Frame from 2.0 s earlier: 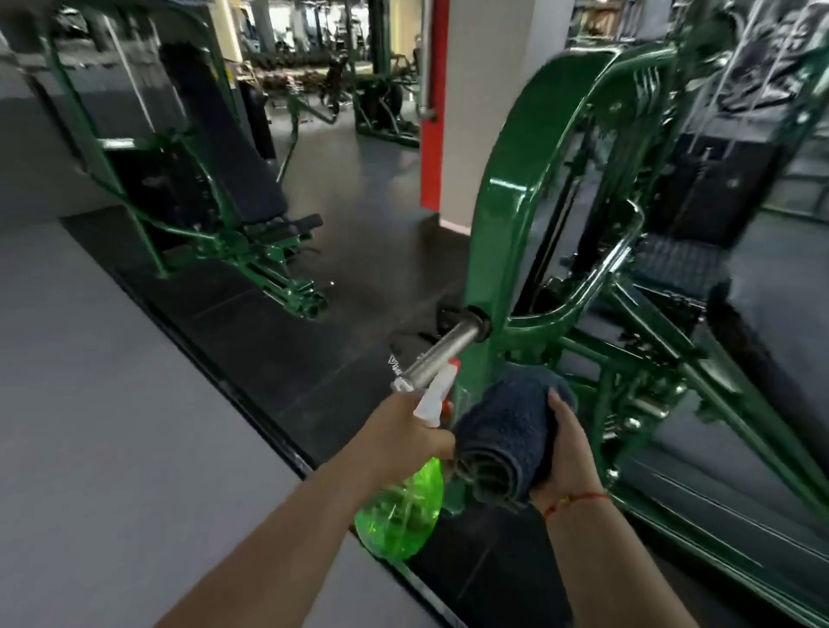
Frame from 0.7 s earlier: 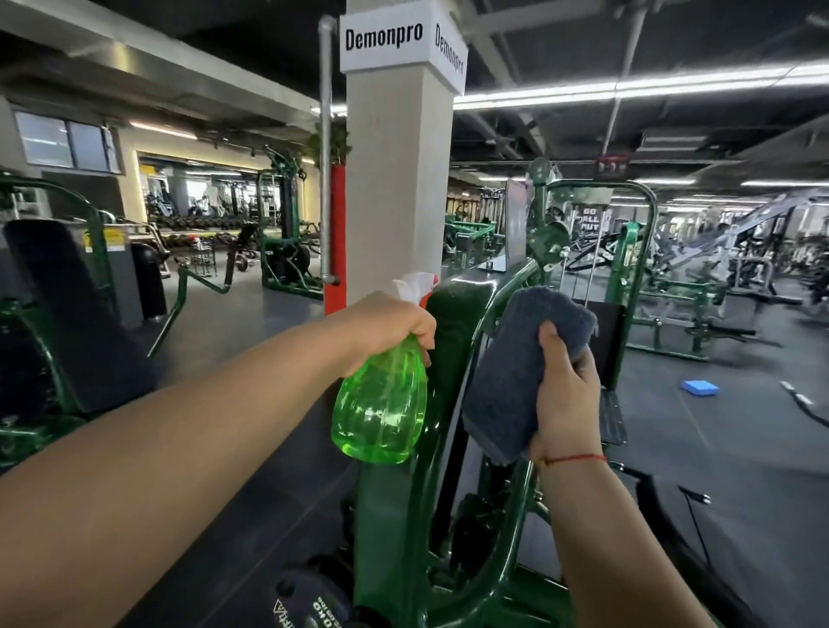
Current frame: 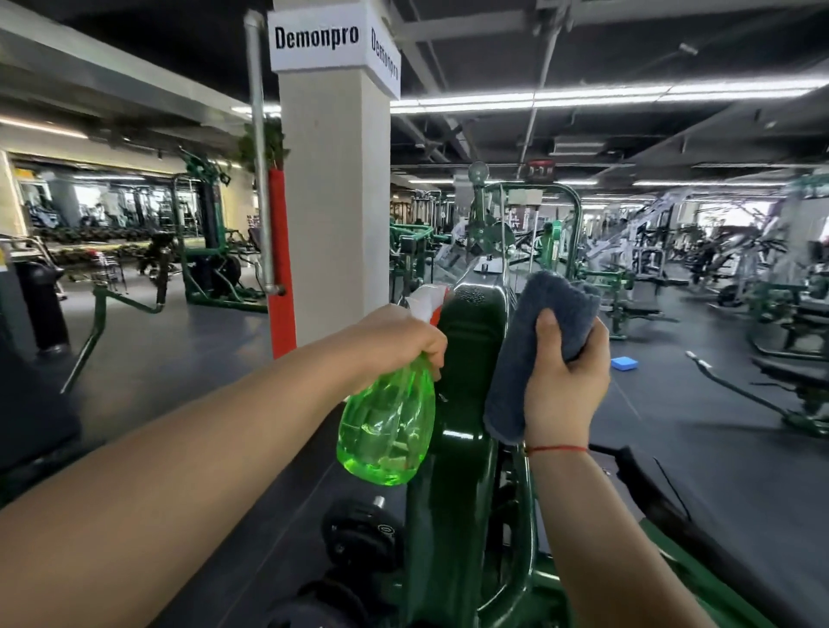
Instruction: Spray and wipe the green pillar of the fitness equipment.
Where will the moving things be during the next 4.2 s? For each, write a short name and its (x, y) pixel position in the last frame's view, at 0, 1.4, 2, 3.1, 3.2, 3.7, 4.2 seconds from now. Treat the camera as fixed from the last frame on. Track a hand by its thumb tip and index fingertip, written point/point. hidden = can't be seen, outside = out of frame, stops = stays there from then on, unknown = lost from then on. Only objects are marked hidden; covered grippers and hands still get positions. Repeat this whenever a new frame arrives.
green spray bottle: (391, 399) (461, 333) (471, 254) (508, 227) stops
blue-grey cleaning cloth: (531, 347) (509, 257) (510, 295) (510, 217) (510, 217) (509, 208) (507, 190)
left hand: (453, 372)/(442, 344) (507, 299)/(481, 295) (508, 230)/(482, 228) (532, 223)/(512, 208) (529, 221)/(507, 210) (525, 218)/(504, 220) (524, 219)/(505, 222)
right hand: (553, 312)/(556, 315) (459, 258)/(456, 259) (498, 270)/(496, 258) (514, 204)/(520, 201) (513, 208)/(519, 202) (512, 195)/(515, 195) (512, 182)/(512, 184)

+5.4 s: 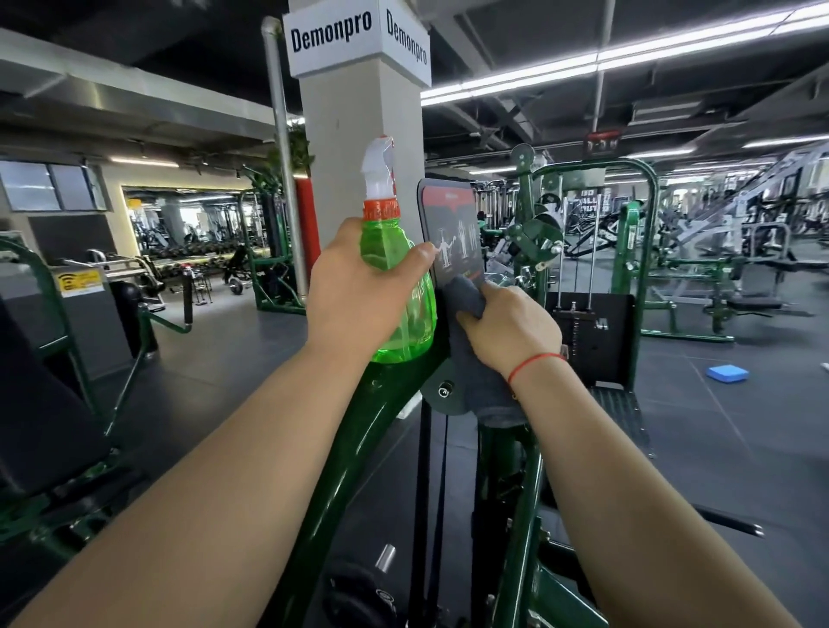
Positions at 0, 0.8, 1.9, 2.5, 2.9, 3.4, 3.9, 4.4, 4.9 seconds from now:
green spray bottle: (392, 259) (382, 279) (200, 373) (158, 438) (99, 566) outside outside outside outside
blue-grey cleaning cloth: (471, 347) (484, 386) (413, 379) (415, 339) (363, 341) (357, 416) (442, 398) (395, 455) (362, 569)
left hand: (426, 241)/(396, 241) (436, 264)/(409, 245) (264, 337)/(215, 305) (167, 336)/(185, 336) (114, 442)/(152, 442) (173, 534)/(234, 522) (232, 530)/(273, 600) (180, 529)/(223, 610) (168, 559)/(219, 624)
right hand: (462, 306)/(474, 301) (471, 330)/(478, 336) (314, 349)/(325, 318) (253, 365)/(278, 343) (333, 319)/(352, 306) (331, 452)/(382, 391) (427, 391)/(442, 392) (409, 407)/(373, 398) (261, 612)/outside

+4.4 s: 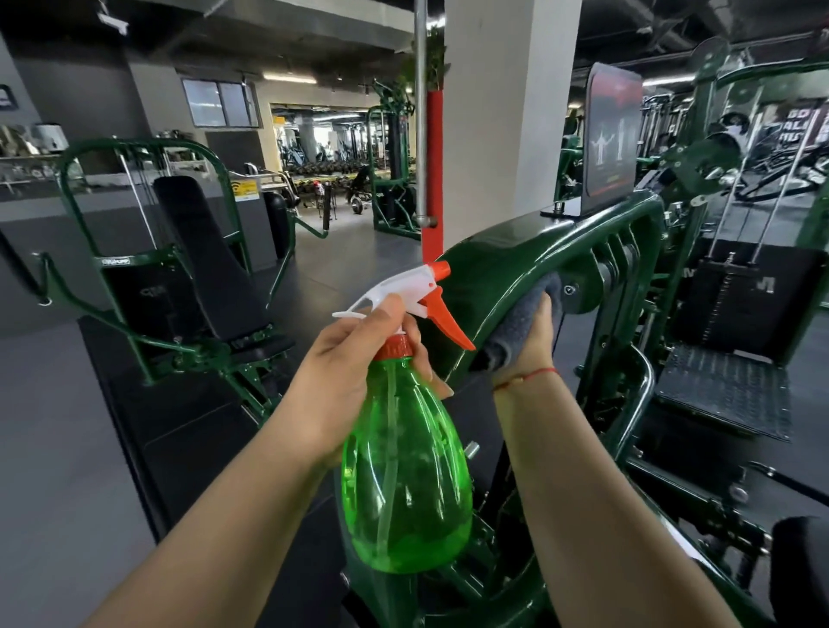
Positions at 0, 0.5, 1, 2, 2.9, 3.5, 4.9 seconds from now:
green spray bottle: (402, 430) (399, 436) (349, 476) outside outside outside outside
blue-grey cleaning cloth: (521, 324) (485, 396) (445, 476) (377, 559) (340, 521) outside (582, 553)
left hand: (403, 296)/(424, 349) (394, 314)/(420, 357) (346, 355)/(372, 398) outside outside outside outside/(493, 601)
right hand: (541, 285)/(508, 276) (412, 402)/(399, 405) (428, 395)/(409, 410) (364, 604)/(348, 535) (329, 541)/(310, 495) outside/(368, 624) (592, 539)/(610, 528)

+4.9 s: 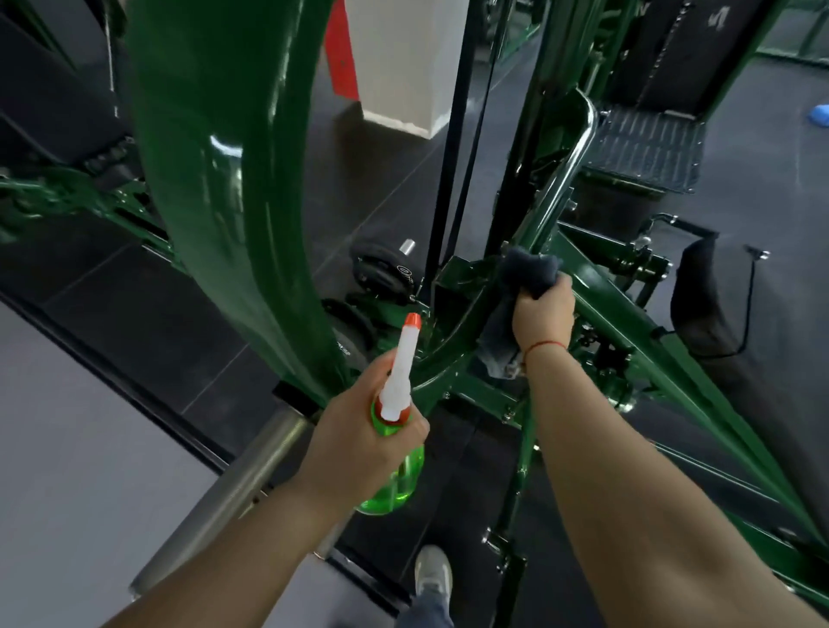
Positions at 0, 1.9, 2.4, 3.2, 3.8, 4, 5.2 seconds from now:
green spray bottle: (392, 434) (415, 414) (397, 434) (233, 529) outside outside outside
blue-grey cleaning cloth: (513, 304) hidden hidden (426, 389) (303, 507) (291, 521) (259, 417)
left hand: (423, 421)/(424, 355) (447, 397)/(437, 351) (427, 414)/(433, 379) (282, 511)/(305, 443) (59, 609)/(87, 572) (64, 617)/(71, 595) outside

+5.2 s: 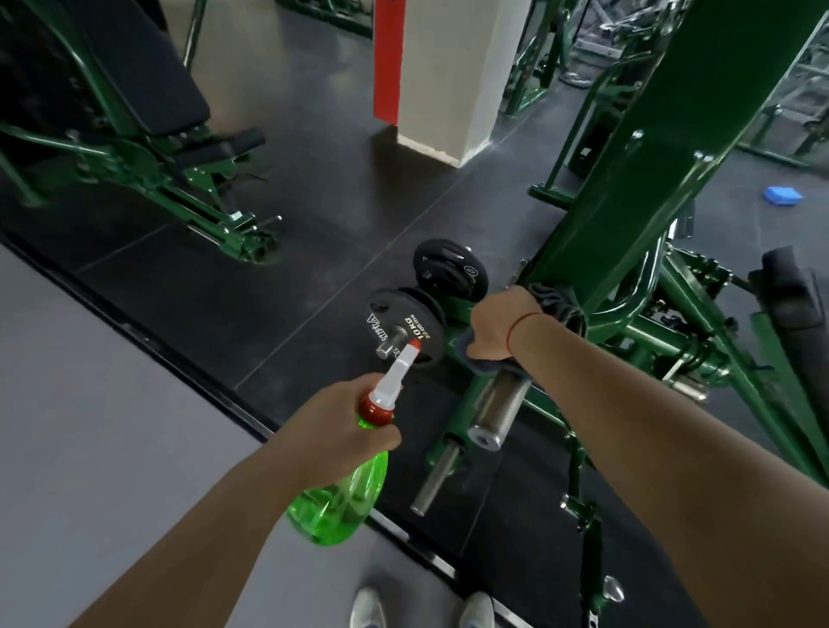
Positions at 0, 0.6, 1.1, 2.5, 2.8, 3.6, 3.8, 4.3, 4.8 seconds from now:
green spray bottle: (352, 464) (368, 414) (393, 432) (427, 458) (466, 425) (608, 430) (624, 449) (571, 470) (526, 486)
blue-grey cleaning cloth: (544, 317) (493, 387) (529, 360) (518, 424) (540, 417) (593, 327) (565, 376) (603, 322) (601, 342)
left hand: (395, 436)/(395, 408) (409, 395)/(410, 371) (433, 418)/(444, 389) (476, 442)/(477, 422) (517, 403)/(508, 392) (636, 390)/(616, 382) (654, 409)/(627, 391) (592, 438)/(568, 419) (547, 466)/(536, 441)
right hand: (470, 344)/(490, 340) (497, 394)/(496, 359) (523, 382)/(545, 359) (534, 369)/(506, 376) (559, 372)/(537, 383) (577, 342)/(609, 313) (574, 407)/(587, 354) (604, 347)/(630, 299) (585, 359)/(629, 334)

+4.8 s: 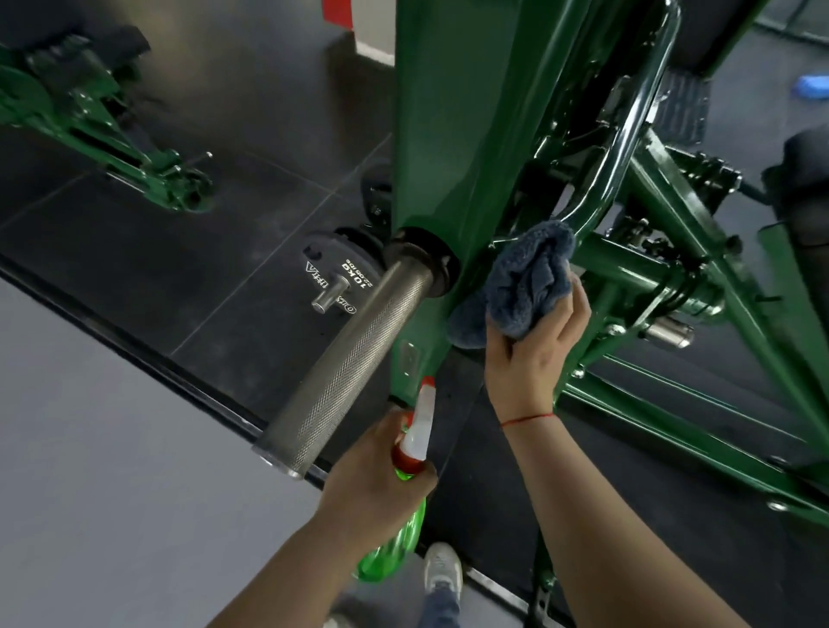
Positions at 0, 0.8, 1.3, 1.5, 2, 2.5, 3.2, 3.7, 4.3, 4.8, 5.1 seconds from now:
green spray bottle: (402, 499) (371, 423) (360, 417) (356, 421) (357, 424) (379, 423) (398, 393) (393, 393) (393, 392) (396, 397) (383, 405)
blue-grey cleaning cloth: (518, 285) (438, 334) (447, 317) (449, 341) (442, 329) (441, 362) (469, 330) (458, 338) (466, 311) (438, 375) (452, 345)
left hand: (434, 467)/(425, 431) (392, 398)/(397, 380) (384, 404)/(382, 375) (385, 413)/(378, 385) (385, 406)/(381, 397) (405, 413)/(402, 387) (425, 381)/(402, 314) (421, 378)/(403, 311) (419, 378)/(410, 314) (425, 385)/(414, 316) (416, 404)/(413, 352)
right hand: (500, 310)/(556, 270) (433, 345)/(442, 321) (423, 326)/(407, 301) (415, 357)/(400, 335) (435, 338)/(413, 320) (459, 361)/(459, 340) (485, 297)/(467, 310) (444, 291)/(434, 303) (471, 269)/(448, 276) (447, 346)/(438, 342) (469, 336)/(480, 313)

